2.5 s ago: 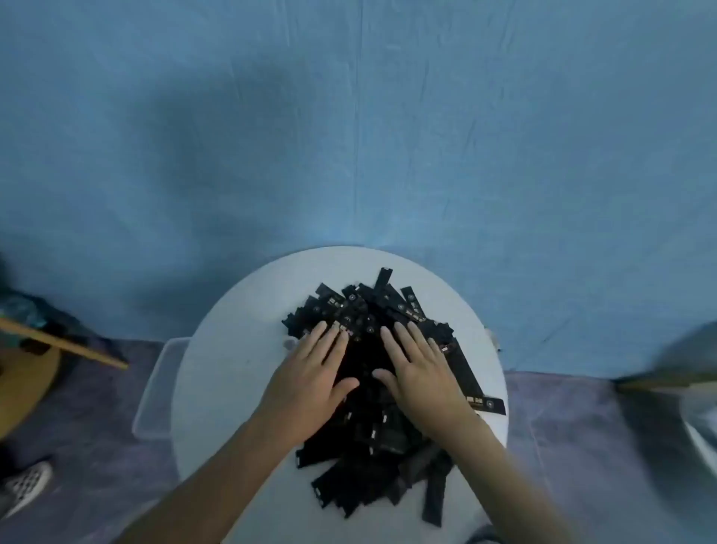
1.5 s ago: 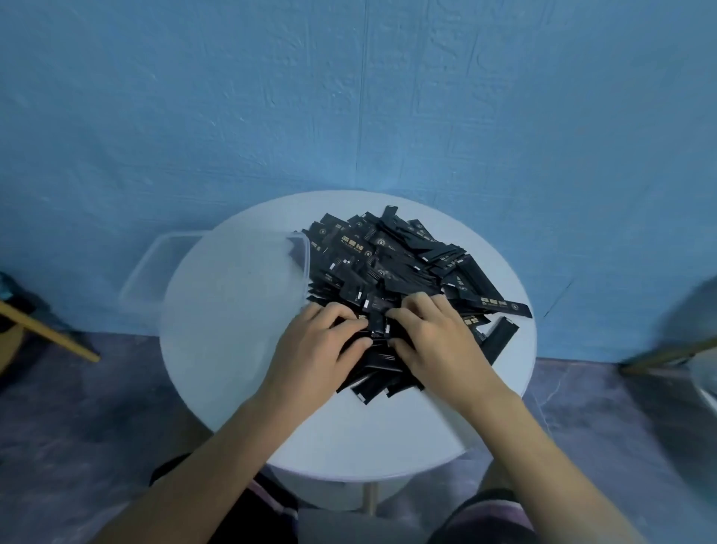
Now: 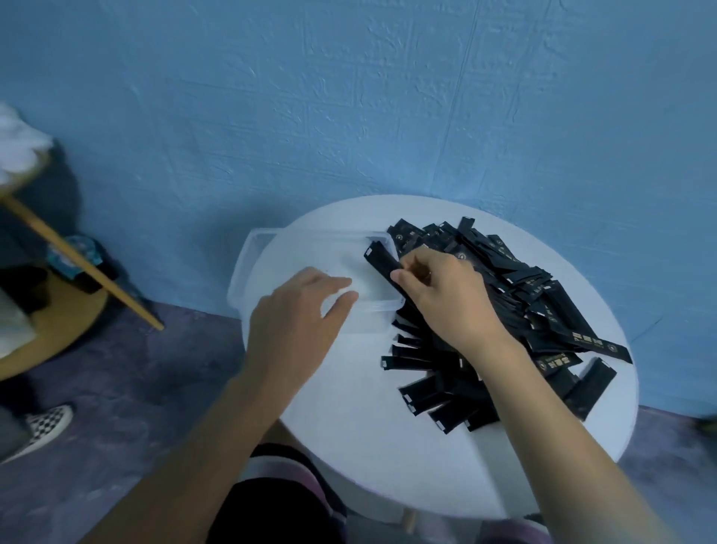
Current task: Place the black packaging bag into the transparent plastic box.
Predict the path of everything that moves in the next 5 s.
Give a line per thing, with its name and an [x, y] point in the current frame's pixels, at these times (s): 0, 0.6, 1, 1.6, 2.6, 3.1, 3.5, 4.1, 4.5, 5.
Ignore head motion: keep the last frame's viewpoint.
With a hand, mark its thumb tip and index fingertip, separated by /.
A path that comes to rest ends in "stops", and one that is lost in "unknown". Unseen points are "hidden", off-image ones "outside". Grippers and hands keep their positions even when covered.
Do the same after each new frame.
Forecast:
transparent plastic box: [318, 277] [318, 277] [342, 276] [342, 274] [336, 270] [334, 271] [334, 272] [334, 270] [334, 273] [336, 278]
slim black packet: [391, 273] [311, 272] [292, 296] [264, 286] stops
small bunch of black packets: hidden hidden hidden hidden hidden hidden hidden [471, 347] [470, 349] [415, 295]
left hand: [351, 287]/[348, 278] [242, 271]/[263, 257] [259, 300]/[272, 277] [272, 327]/[286, 313] [282, 323]/[286, 307] [278, 329]/[285, 302] [279, 330]/[285, 299] [279, 326]/[285, 298] [278, 330]/[284, 301] [279, 336]/[287, 304]
right hand: [396, 270]/[407, 281] [312, 266]/[320, 270] [284, 292]/[300, 295] [305, 293]/[277, 296] [452, 305]/[441, 298] [464, 326]/[456, 311] [444, 326]/[438, 324] [446, 341]/[433, 330] [445, 342]/[431, 336] [413, 264]/[407, 255]

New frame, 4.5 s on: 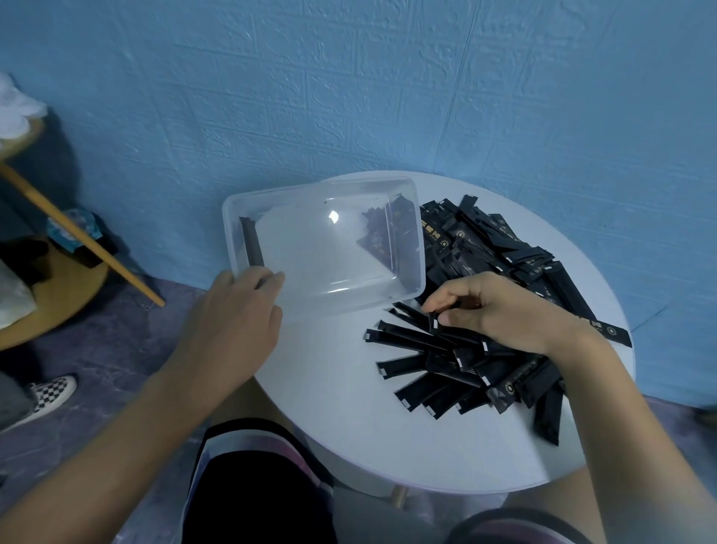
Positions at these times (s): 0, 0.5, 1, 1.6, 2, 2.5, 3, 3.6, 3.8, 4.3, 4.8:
transparent plastic box: [325, 247] [327, 252] [340, 258] [342, 258] [343, 259] [346, 257] [346, 254] [340, 251] [338, 248] [338, 246] [348, 251]
slim black packet: [253, 251] [254, 253] [263, 262] [265, 263] [267, 264] hidden hidden hidden hidden hidden hidden
small bunch of black packets: [462, 326] [403, 266] [315, 265] [294, 268] [295, 267] [276, 267] [274, 268] [269, 259] [268, 259] [267, 258] [274, 266]
small bunch of black packets: [406, 339] [406, 339] [406, 339] [406, 339] [406, 339] [406, 339] [406, 339] [406, 339] [398, 339] [370, 307] [310, 270]
left hand: [266, 303]/[273, 274] [266, 309]/[275, 277] [283, 319]/[286, 287] [288, 318]/[294, 290] [289, 317]/[295, 291] [296, 316]/[296, 303] [298, 313]/[293, 310] [296, 297]/[290, 288] [295, 292]/[289, 285] [295, 295]/[290, 275] [303, 313]/[298, 294]
right hand: [436, 319]/[422, 313] [402, 234]/[395, 224] [307, 245]/[300, 228] [298, 250]/[300, 245] [298, 250]/[299, 252] [294, 259]/[287, 263] [315, 269]/[287, 273] [390, 315]/[381, 314] [393, 345]/[395, 330] [379, 303]/[368, 296] [310, 256]/[309, 245]

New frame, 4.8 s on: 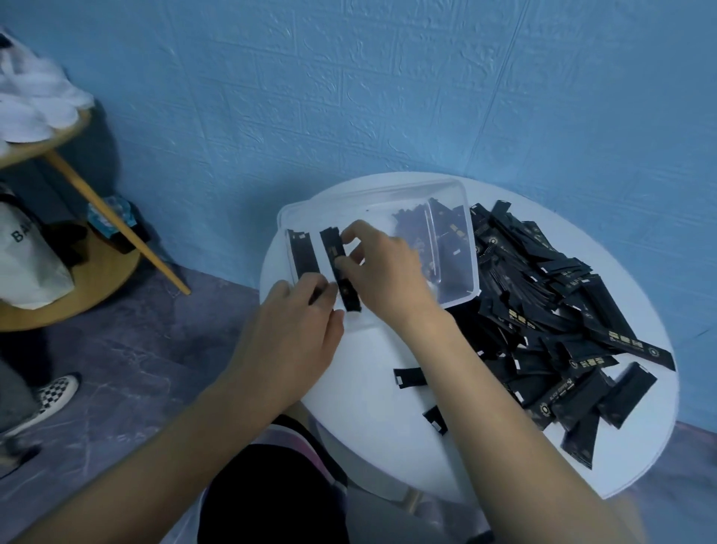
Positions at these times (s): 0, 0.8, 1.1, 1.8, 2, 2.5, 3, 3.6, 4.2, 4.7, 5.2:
transparent plastic box: [379, 252] [383, 256] [383, 255] [382, 249] [381, 249] [380, 248] [380, 247] [379, 248] [391, 256] stops
small bunch of black packets: [341, 269] [320, 264] [318, 264] [319, 260] hidden hidden hidden hidden hidden hidden hidden
small bunch of black packets: [419, 377] [419, 377] [419, 377] [419, 377] [439, 375] [419, 362] [412, 357] [417, 280] [346, 270] stops
left hand: [332, 312]/[327, 292] [334, 311]/[336, 290] [330, 306]/[334, 292] [331, 298]/[331, 286] [333, 293]/[334, 278] [332, 296]/[330, 286] [329, 299]/[327, 294] [332, 301]/[329, 295] [340, 310]/[341, 301] [344, 310]/[355, 296] [345, 307]/[356, 298]
right hand: [341, 255]/[341, 244] [350, 272]/[328, 263] [361, 273]/[330, 266] [429, 366]/[420, 342] [439, 418]/[421, 355] [402, 362]/[397, 349] [411, 357]/[398, 345] [417, 268]/[408, 261] [347, 265]/[349, 261] [367, 270]/[348, 269] [383, 272]/[352, 273]

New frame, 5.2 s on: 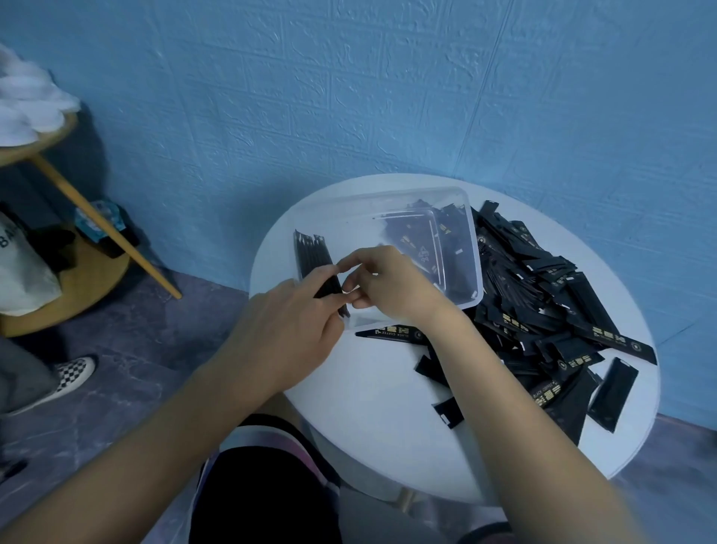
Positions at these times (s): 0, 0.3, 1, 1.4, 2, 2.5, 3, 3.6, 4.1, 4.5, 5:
transparent plastic box: [383, 258] [385, 257] [379, 248] [378, 247] [376, 246] [376, 246] [375, 246] [376, 248] [379, 248] stops
black packets with gold print: [394, 333] [394, 333] [394, 333] [391, 337] [390, 362] [380, 375] [379, 355] [395, 253] [344, 268] [340, 271] [339, 272]
left hand: [333, 307]/[345, 298] [335, 306]/[342, 298] [334, 294]/[343, 284] [335, 291]/[345, 279] [333, 287]/[343, 277] [333, 286]/[344, 277] [332, 286]/[343, 278] [335, 302]/[338, 294] [335, 304]/[337, 300] [334, 305]/[339, 299] [334, 304]/[344, 283]
right hand: [372, 273]/[341, 274] [376, 286]/[344, 283] [424, 317]/[408, 314] [425, 343]/[415, 334] [412, 342]/[389, 326] [390, 367]/[385, 360] [388, 352]/[376, 348] [409, 244]/[404, 251] [346, 267]/[347, 264] [347, 266]/[343, 269] [357, 277]/[344, 268]

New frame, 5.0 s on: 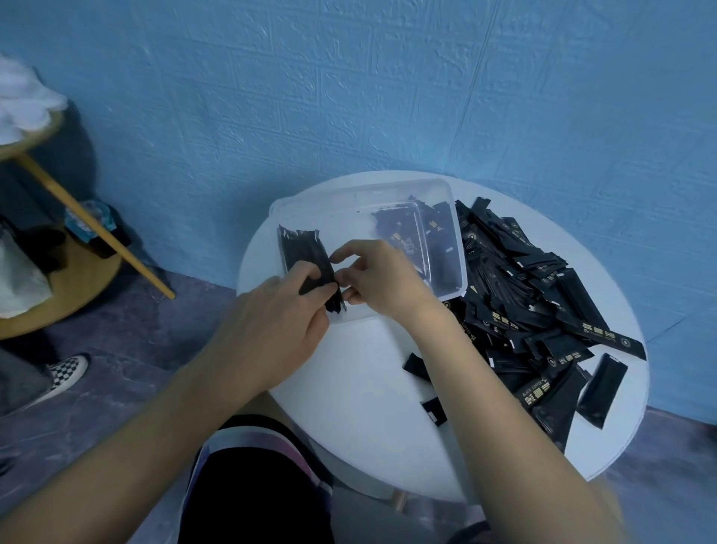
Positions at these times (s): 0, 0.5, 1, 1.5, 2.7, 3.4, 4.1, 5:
black packets with gold print: hidden hidden hidden hidden [440, 376] [399, 372] [383, 373] [395, 379]
left hand: [321, 303]/[332, 281] [350, 304]/[339, 295] [347, 318]/[340, 288] [347, 314]/[335, 289] [352, 315]/[334, 300] stops
right hand: [346, 275]/[333, 267] [350, 266]/[336, 273] [365, 275]/[336, 275] [374, 279]/[343, 276] [430, 392]/[419, 344] [408, 396]/[400, 366] [391, 360]/[391, 364] [403, 374]/[398, 372]

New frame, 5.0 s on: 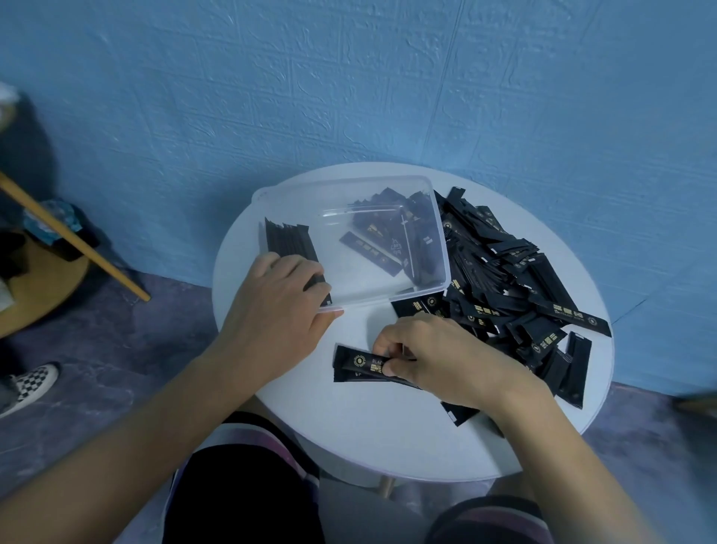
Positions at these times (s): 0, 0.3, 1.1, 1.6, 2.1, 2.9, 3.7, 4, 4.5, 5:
black packets with gold print: [375, 367] [381, 346] [327, 263] [322, 260] [319, 260] hidden hidden hidden hidden hidden
black packet with gold print: hidden hidden hidden hidden hidden hidden hidden [481, 296] [478, 273] [478, 271]
left hand: [334, 304]/[312, 292] [333, 303]/[313, 292] [330, 304]/[316, 295] [335, 309]/[329, 287] [335, 310]/[321, 298] stops
right hand: [383, 362]/[378, 360] [391, 345]/[399, 351] [332, 262]/[332, 252] [331, 266]/[328, 262] [360, 264]/[341, 259] [481, 309]/[485, 287] [471, 286]/[466, 276] [473, 279]/[469, 275] [476, 242]/[467, 240] [471, 233]/[461, 234]

